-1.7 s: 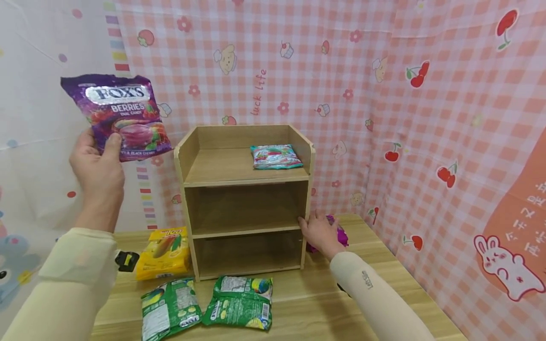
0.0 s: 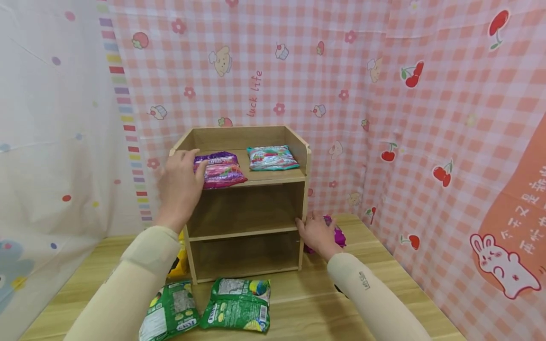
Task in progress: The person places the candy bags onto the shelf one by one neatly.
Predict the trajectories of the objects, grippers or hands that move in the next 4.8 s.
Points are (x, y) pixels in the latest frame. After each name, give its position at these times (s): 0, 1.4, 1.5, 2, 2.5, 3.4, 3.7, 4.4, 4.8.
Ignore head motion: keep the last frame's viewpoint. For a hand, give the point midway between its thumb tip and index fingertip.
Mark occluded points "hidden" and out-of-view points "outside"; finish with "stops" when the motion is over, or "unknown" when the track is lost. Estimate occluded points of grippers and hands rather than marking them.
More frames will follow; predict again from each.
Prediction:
purple Fox's berries candy bag: (218, 170) (215, 167) (214, 167) (214, 166) (215, 165) (215, 162) stops
left hand: (206, 156) (217, 181) (217, 181) (221, 185) (221, 183) (222, 180) stops

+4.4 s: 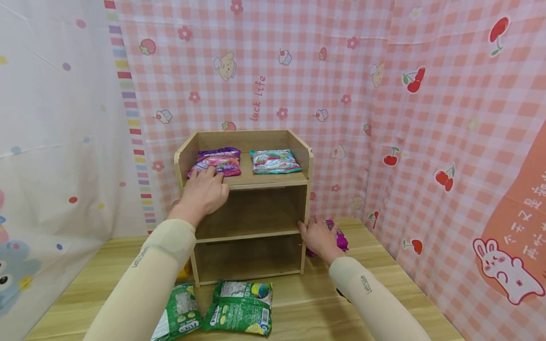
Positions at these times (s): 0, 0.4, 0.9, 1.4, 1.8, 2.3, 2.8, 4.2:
left hand: (225, 178) (225, 178) (232, 179) (231, 185) (231, 189) (226, 200) (212, 214) (153, 290)

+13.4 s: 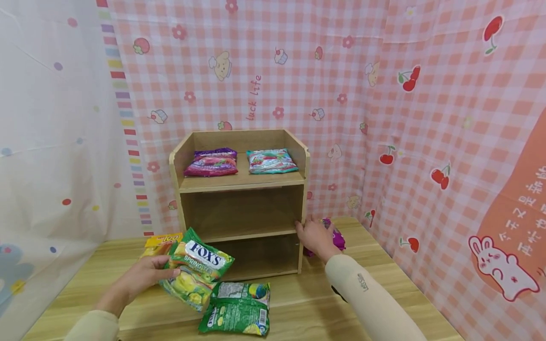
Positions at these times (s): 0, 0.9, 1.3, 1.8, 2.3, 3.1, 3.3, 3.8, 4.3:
green Fox's candy bag: (195, 271) (210, 245) (213, 237) (216, 240) (217, 232) (219, 231) (219, 230) (216, 226) (215, 223)
left hand: (183, 267) (199, 240) (196, 232) (199, 237) (204, 230) (215, 238) (221, 240) (221, 236) (222, 234)

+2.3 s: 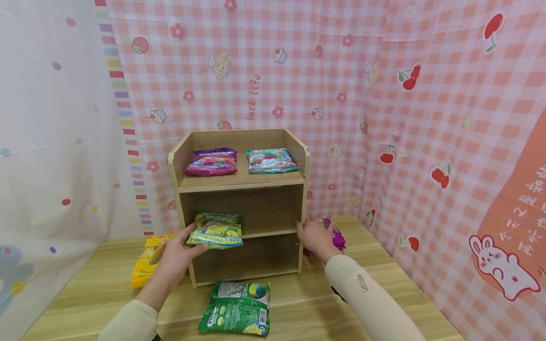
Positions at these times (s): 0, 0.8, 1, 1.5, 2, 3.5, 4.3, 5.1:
green Fox's candy bag: (217, 232) (218, 230) (218, 230) (216, 226) (215, 223) (215, 220) (216, 217) (216, 215)
left hand: (203, 230) (215, 238) (221, 240) (221, 236) (222, 234) (225, 239) stops

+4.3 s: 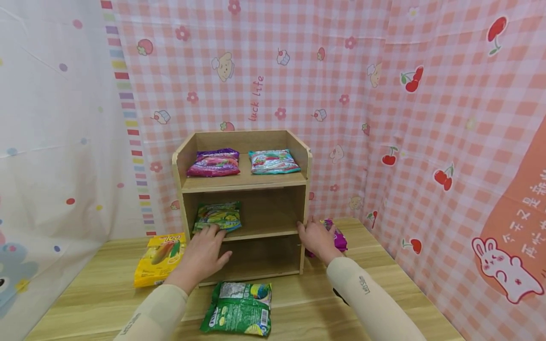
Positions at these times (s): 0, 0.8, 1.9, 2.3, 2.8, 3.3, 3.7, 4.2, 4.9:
left hand: (229, 239) (230, 240) (226, 235) (217, 232) (209, 226) (197, 216) (191, 216) (193, 221) (191, 226)

